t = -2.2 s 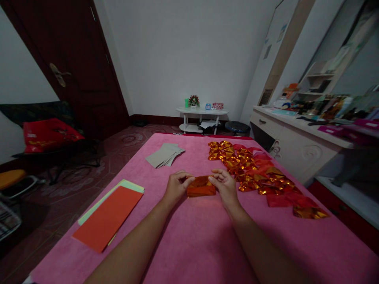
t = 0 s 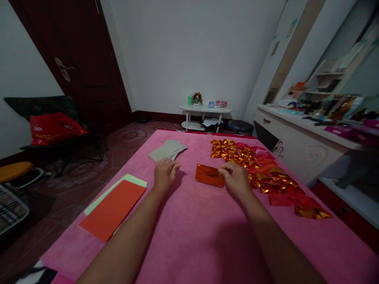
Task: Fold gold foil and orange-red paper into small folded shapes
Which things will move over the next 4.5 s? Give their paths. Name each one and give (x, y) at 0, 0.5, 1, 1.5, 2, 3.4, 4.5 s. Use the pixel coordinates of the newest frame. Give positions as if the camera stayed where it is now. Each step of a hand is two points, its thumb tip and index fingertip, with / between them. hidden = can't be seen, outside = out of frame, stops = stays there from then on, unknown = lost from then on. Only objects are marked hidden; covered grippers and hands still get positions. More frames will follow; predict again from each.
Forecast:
gold foil sheet with grey backing: (210, 176) (202, 188) (198, 185) (196, 183) (193, 169) (203, 182) (202, 190)
left hand: (180, 165)/(180, 170) (198, 173)/(198, 179) (191, 168)/(186, 179) (177, 163)/(178, 173) (194, 168)/(193, 176) (199, 175)/(199, 173) (192, 184)/(200, 186)
right hand: (220, 170)/(218, 173) (208, 179)/(207, 181) (205, 177)/(208, 186) (208, 176)/(208, 185) (199, 182)/(198, 178) (207, 173)/(207, 164) (215, 184)/(210, 186)

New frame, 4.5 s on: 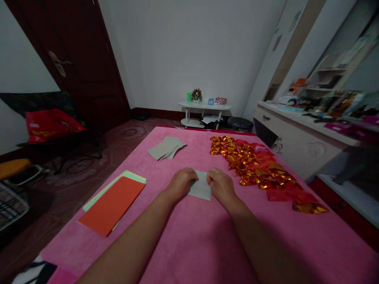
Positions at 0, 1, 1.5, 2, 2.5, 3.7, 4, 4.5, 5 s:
gold foil sheet with grey backing: (201, 186) (199, 185) (196, 183) (201, 177) (202, 167) (201, 170) stops
left hand: (191, 180)/(200, 182) (194, 178)/(193, 166) (190, 180)/(191, 165) (197, 169)/(200, 164) (192, 166)/(188, 154) (195, 167)/(189, 156) (192, 165)/(186, 153) (197, 172)/(196, 165) (194, 168)/(194, 165)
right hand: (214, 180)/(209, 182) (207, 183)/(209, 170) (201, 180)/(202, 178) (200, 183)/(200, 176) (206, 171)/(207, 163) (214, 165)/(209, 169) (214, 165)/(209, 169) (216, 165)/(211, 168) (209, 170)/(206, 167)

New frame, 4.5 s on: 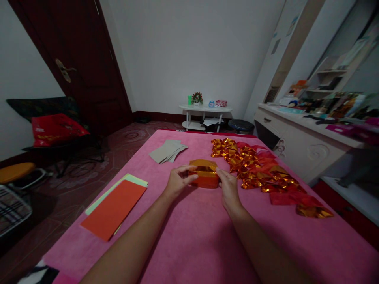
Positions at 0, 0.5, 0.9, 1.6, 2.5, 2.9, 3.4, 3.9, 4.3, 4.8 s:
gold foil sheet with grey backing: (204, 174) (202, 174) (202, 173) (205, 169) (204, 166) (206, 175) (201, 185) (200, 188) (199, 186) (201, 182)
left hand: (198, 175)/(197, 168) (195, 172)/(195, 168) (193, 170)/(192, 168) (195, 170)/(193, 169) (199, 177)/(204, 173) (194, 176)/(198, 170) (191, 177)/(187, 183) (188, 182)/(196, 184) (184, 191)/(195, 186) (194, 181)/(191, 183)
right hand: (217, 168)/(212, 171) (209, 173)/(207, 170) (211, 173)/(208, 175) (212, 175)/(212, 180) (210, 177)/(211, 164) (218, 173)/(214, 171) (211, 180)/(216, 189) (217, 188)/(208, 188) (212, 198)/(207, 189) (211, 183)/(216, 190)

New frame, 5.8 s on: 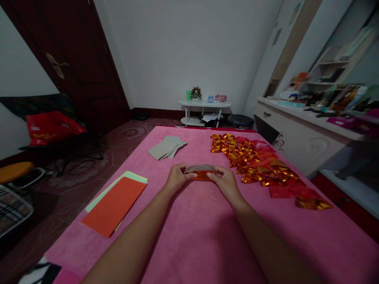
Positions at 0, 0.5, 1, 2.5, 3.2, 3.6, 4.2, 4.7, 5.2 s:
left hand: (198, 175)/(191, 174) (190, 167)/(188, 173) (188, 166)/(187, 163) (202, 184)/(207, 184) (201, 179)/(199, 181) (202, 179)/(199, 180) (201, 178)/(203, 179) (209, 184)/(211, 185) (206, 184)/(211, 184)
right hand: (208, 174)/(209, 174) (213, 171)/(212, 177) (204, 184)/(203, 188) (212, 186)/(208, 183) (211, 181)/(211, 184) (210, 181)/(211, 184) (211, 181)/(205, 182) (215, 175)/(213, 170) (218, 176)/(211, 165)

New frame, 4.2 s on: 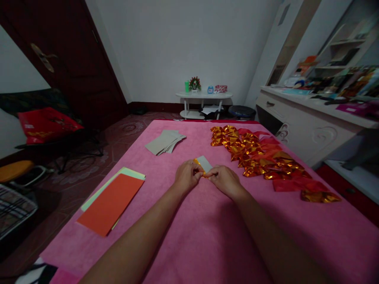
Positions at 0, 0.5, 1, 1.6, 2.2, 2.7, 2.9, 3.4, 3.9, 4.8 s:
left hand: (201, 173)/(203, 174) (209, 180)/(211, 180) (205, 179)/(211, 179) (207, 182)/(215, 182) (207, 183)/(213, 184) (206, 181)/(215, 180) (206, 182)/(215, 183) (208, 182)/(216, 181) (208, 183)/(216, 183) (209, 183)/(214, 184)
right hand: (212, 176)/(205, 177) (215, 170)/(213, 164) (218, 171)/(211, 160) (215, 177)/(212, 179) (216, 174)/(212, 174) (215, 177)/(215, 178) (215, 176)/(214, 177) (213, 175)/(213, 174) (213, 175)/(213, 174) (214, 174)/(214, 170)

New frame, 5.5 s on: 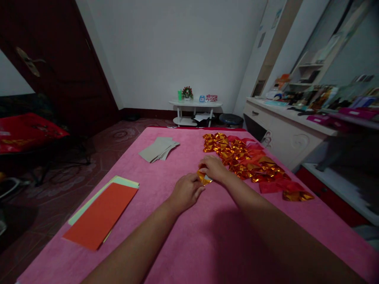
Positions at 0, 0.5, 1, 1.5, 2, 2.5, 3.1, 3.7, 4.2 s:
gold foil sheet with grey backing: (204, 177) (214, 188) (215, 190) (209, 190) (205, 194) (189, 201) (190, 195) (191, 193) (189, 191)
left hand: (205, 189)/(205, 187) (204, 187)/(204, 188) (204, 186)/(205, 188) (202, 177)/(200, 180) (200, 176)/(197, 180) (196, 186)/(195, 189) (197, 183)/(198, 179) (189, 205)/(191, 202) (187, 207)/(188, 206)
right hand: (201, 170)/(200, 168) (215, 176)/(217, 180) (207, 182)/(210, 182) (205, 178)/(207, 178) (199, 180)/(203, 185) (199, 189)/(198, 187) (201, 186)/(194, 188) (198, 206)/(194, 197) (195, 199)/(193, 199)

